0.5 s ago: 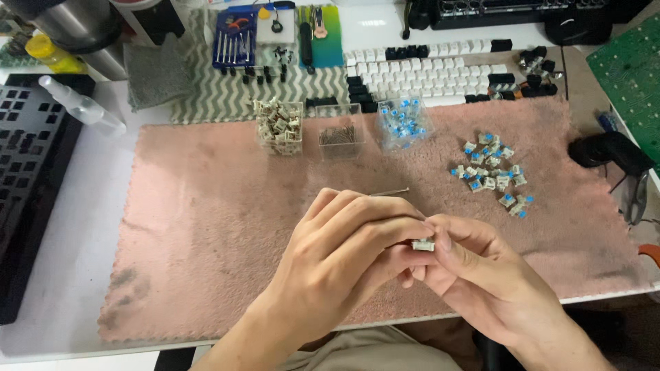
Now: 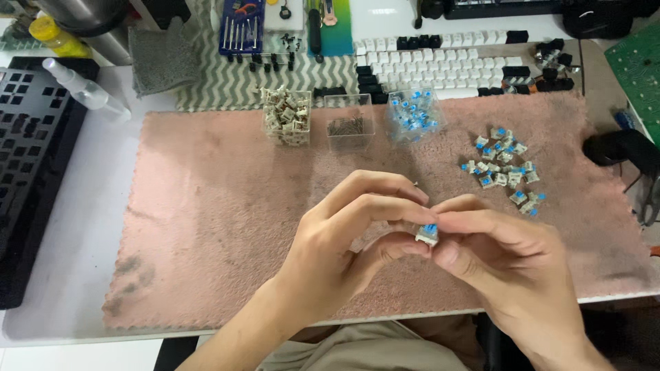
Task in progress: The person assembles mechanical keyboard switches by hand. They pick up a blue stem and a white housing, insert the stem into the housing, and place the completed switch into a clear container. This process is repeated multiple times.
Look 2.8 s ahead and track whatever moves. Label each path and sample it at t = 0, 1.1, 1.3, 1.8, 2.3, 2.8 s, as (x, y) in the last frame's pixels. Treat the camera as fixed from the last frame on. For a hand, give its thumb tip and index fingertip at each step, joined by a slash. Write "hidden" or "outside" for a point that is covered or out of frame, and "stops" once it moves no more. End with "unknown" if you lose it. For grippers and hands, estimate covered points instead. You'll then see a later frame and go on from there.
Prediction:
white keyboard switch with blue stem: (427, 234) (425, 222) (425, 231) (430, 243) (490, 163) hidden
left hand: (422, 239)/(430, 216) (412, 222)/(422, 210) (421, 235)/(436, 211) (432, 246)/(437, 230) (397, 215)/(393, 170) (321, 176)/(326, 174)
right hand: (439, 252)/(432, 231) (437, 224)/(405, 231) (438, 230)/(424, 249) (444, 242)/(428, 258) (497, 172)/(492, 166) (499, 144)/(492, 131)

